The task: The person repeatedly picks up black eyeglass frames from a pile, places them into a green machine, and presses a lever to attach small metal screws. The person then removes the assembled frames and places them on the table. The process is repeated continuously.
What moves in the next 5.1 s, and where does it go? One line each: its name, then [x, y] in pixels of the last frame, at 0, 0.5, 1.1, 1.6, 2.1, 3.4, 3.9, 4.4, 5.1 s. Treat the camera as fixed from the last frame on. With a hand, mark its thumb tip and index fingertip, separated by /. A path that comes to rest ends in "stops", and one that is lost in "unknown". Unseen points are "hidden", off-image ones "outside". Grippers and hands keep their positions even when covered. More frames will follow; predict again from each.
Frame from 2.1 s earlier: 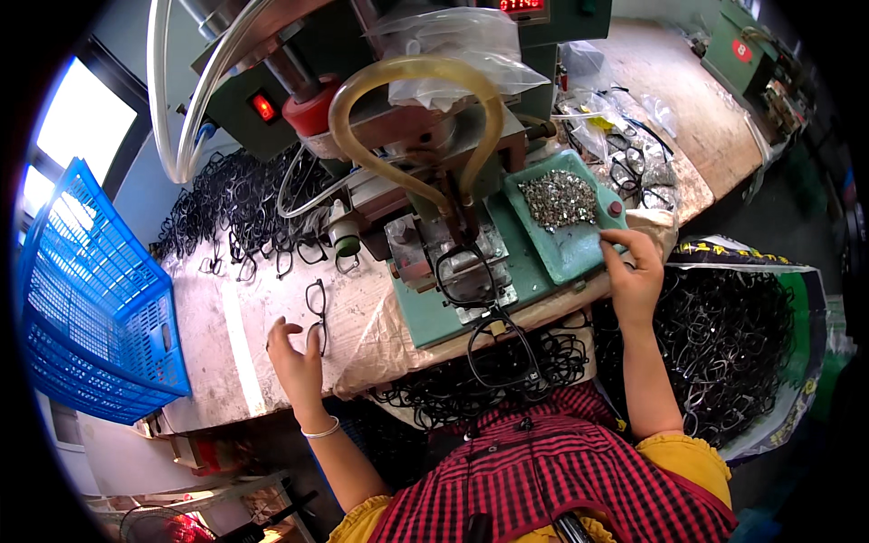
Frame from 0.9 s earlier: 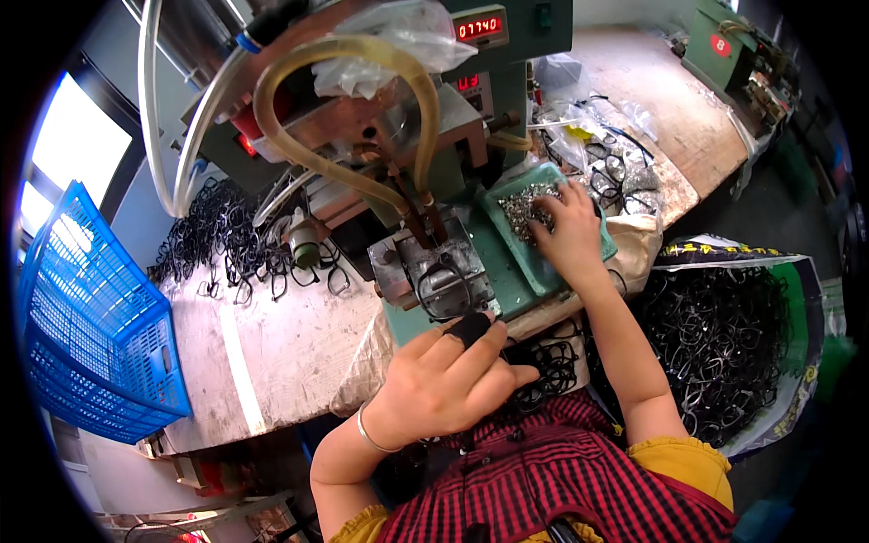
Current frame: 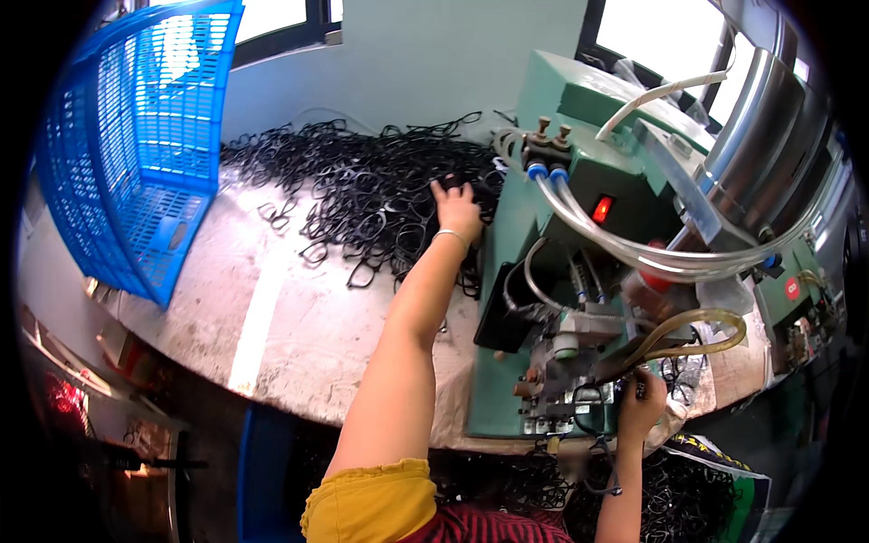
bunch of black eyeglass frames: [441, 183] [403, 308] [401, 330] [413, 345] stops
black eyeglass frame: hidden hidden hidden [409, 367] [580, 435] [579, 435] [579, 435] hidden hidden
black eyeglass frame: hidden hidden hidden hidden hidden hidden [341, 313] [502, 358] [589, 433]
left hand: [480, 218]/[475, 206] [445, 312]/[436, 294] [383, 350]/[371, 355] [420, 393]/[409, 384] [577, 449]/[590, 442] [327, 330]/[321, 314] [343, 320]/[313, 302] [483, 354]/[494, 335] [572, 446]/[591, 441]
right hand: [636, 380]/[639, 374] [629, 389]/[634, 380] [597, 373]/[613, 340] [626, 349]/[632, 338] [605, 356]/[609, 353] [630, 369]/[633, 365] [641, 384]/[642, 375] [597, 375]/[613, 349] [622, 386]/[630, 378]

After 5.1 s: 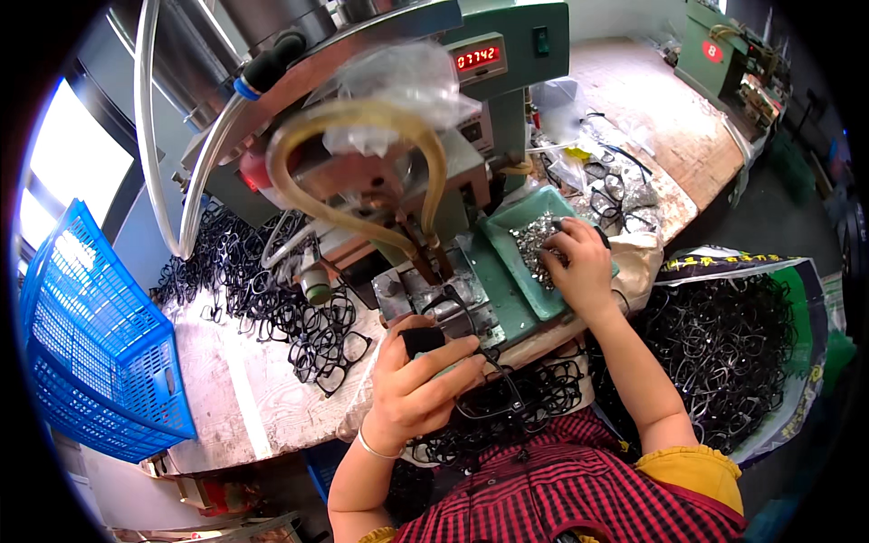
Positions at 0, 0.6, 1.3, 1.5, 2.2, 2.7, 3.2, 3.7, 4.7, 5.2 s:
black eyeglass frame: hidden hidden [278, 328] [304, 331] [309, 332] [471, 357] [478, 354] [478, 354] hidden hidden
black eyeglass frame: hidden hidden hidden hidden hidden hidden hidden hidden [280, 321] [469, 360]
left hand: [473, 370]/[480, 360] [251, 380]/[245, 369] [279, 319]/[282, 311] [291, 323]/[295, 314] [317, 333]/[325, 319] [478, 367]/[483, 358] [287, 432]/[277, 419] [340, 298]/[338, 299] [276, 336]/[280, 314] [478, 365]/[482, 355]
right hand: [549, 257]/[553, 244] [551, 239]/[551, 231] [538, 274]/[534, 261] [470, 270]/[469, 248] [463, 311]/[463, 251] [544, 254]/[545, 241] [588, 240]/[582, 235] [561, 253]/[559, 244] [452, 293]/[456, 245] [544, 245]/[546, 237]

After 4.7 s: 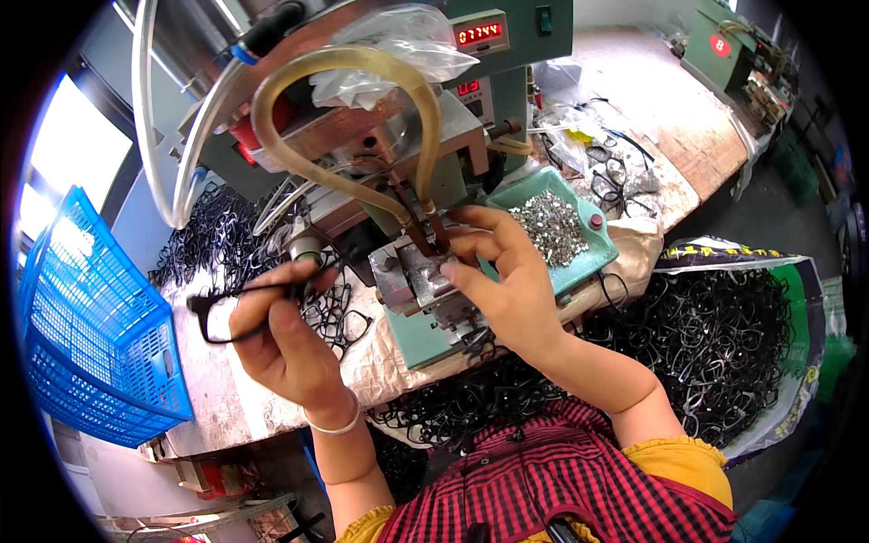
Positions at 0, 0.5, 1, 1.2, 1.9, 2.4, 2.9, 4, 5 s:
black eyeglass frame: [274, 293] [464, 336] [469, 332] [469, 332] [469, 332] hidden hidden hidden hidden
black eyeglass frame: hidden hidden hidden hidden [321, 343] [300, 287] [467, 320] [473, 327] hidden
left hand: [270, 307]/[275, 285] [473, 341]/[477, 330] [266, 389]/[260, 381] [300, 370]/[296, 362] [302, 332]/[318, 335] [245, 292]/[292, 291] [524, 377]/[486, 371] [311, 290]/[305, 288] [300, 306]/[302, 275]
right hand: [448, 266]/[453, 218] [543, 223]/[546, 216] [591, 217]/[580, 209] [553, 207]/[546, 198] [495, 238]/[488, 230] [453, 260]/[463, 210] [550, 231]/[553, 219] [573, 230]/[573, 220] [449, 269]/[462, 211]

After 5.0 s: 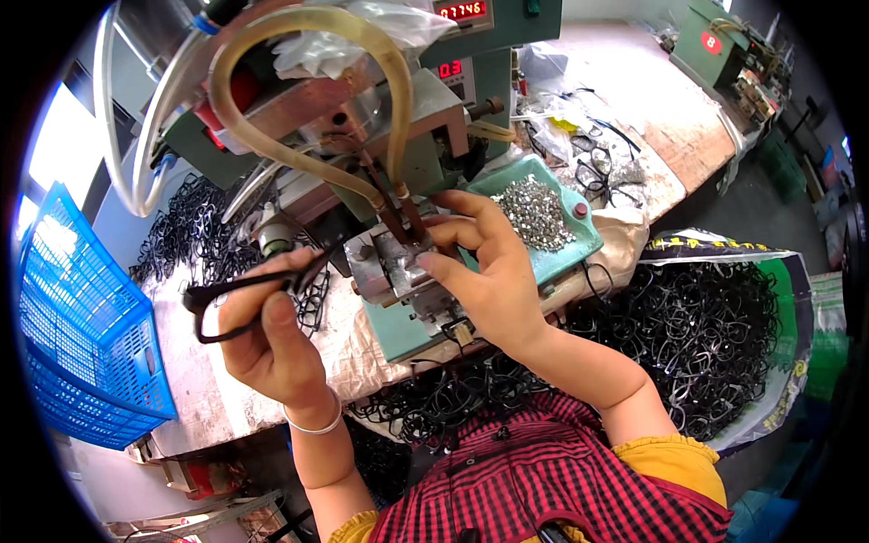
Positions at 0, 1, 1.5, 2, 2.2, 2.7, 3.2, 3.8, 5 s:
black eyeglass frame: [272, 286] [442, 329] [442, 328] [442, 328] [442, 328] [442, 328] hidden hidden hidden
black eyeglass frame: hidden hidden hidden [272, 326] [292, 342] [295, 329] [326, 293] [443, 318] [444, 328]
left hand: [269, 300]/[271, 267] [449, 338]/[455, 326] [277, 362]/[272, 349] [263, 334]/[262, 333] [279, 348]/[277, 347] [269, 319]/[281, 324] [394, 319]/[354, 353] [502, 348]/[470, 360] [264, 307]/[264, 308]
right hand: [427, 259]/[441, 200] [533, 220]/[537, 216] [531, 212]/[532, 206] [527, 192]/[522, 184] [574, 227]/[574, 217] [443, 238]/[449, 193] [441, 271]/[438, 203] [509, 233]/[508, 219] [524, 237]/[523, 222]

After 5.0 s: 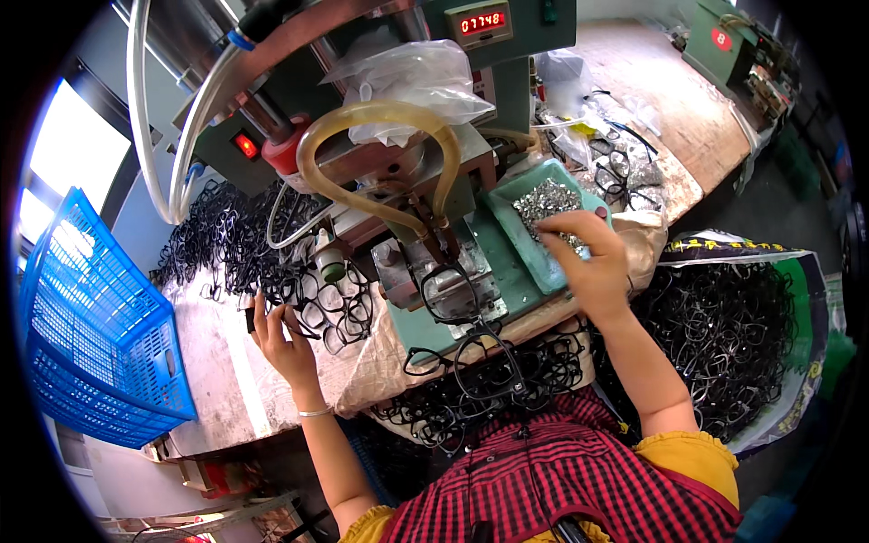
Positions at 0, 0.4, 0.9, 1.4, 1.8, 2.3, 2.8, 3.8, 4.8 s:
black eyeglass frame: [296, 319] [300, 313] [463, 337] [471, 326] [469, 328] [469, 328] [469, 328] hidden hidden
black eyeglass frame: hidden hidden hidden hidden hidden hidden [317, 314] [472, 323] [472, 326]
left hand: [288, 310]/[288, 310] [287, 320]/[300, 308] [479, 344]/[474, 327] [478, 373]/[466, 347] [283, 333]/[276, 318] [316, 366]/[313, 360] [317, 321]/[319, 309] [473, 338]/[479, 329] [342, 300]/[347, 287]
right hand: [546, 240]/[545, 225] [462, 246]/[475, 198] [527, 228]/[526, 211] [555, 213]/[554, 207] [533, 201]/[533, 194] [598, 257]/[599, 243] [469, 246]/[478, 212] [535, 215]/[537, 206] [575, 222]/[576, 214]

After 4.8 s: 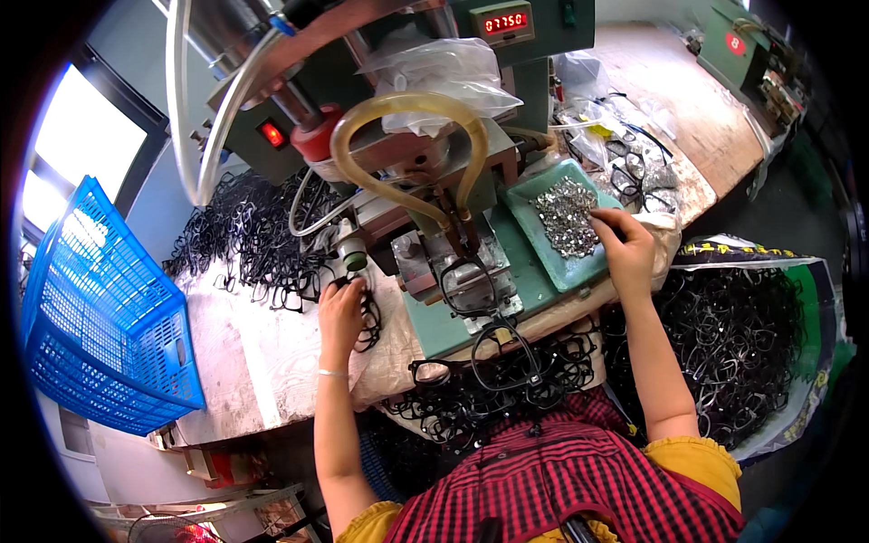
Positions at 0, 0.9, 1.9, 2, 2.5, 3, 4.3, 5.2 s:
black eyeglass frame: [353, 292] [301, 285] [488, 322] [488, 322] [488, 322] [488, 322] hidden hidden
black eyeglass frame: hidden hidden [344, 329] [344, 329] [301, 318] [342, 310] [483, 324] [483, 324]
black eyeglass frame: hidden hidden [349, 324] [349, 324] [349, 324] [349, 324] [349, 324] [334, 304]
left hand: [357, 295]/[362, 282] [311, 286]/[316, 271] [325, 346]/[319, 337] [323, 337]/[319, 326] [312, 316]/[303, 302] [331, 307]/[335, 303] [361, 379]/[346, 361] [314, 283]/[303, 284]
right hand: [590, 222]/[592, 215] [471, 257]/[477, 204] [608, 209]/[602, 201] [598, 208]/[592, 199] [594, 245]/[592, 233] [484, 242]/[495, 200] [602, 213]/[595, 210] [526, 246]/[524, 229]

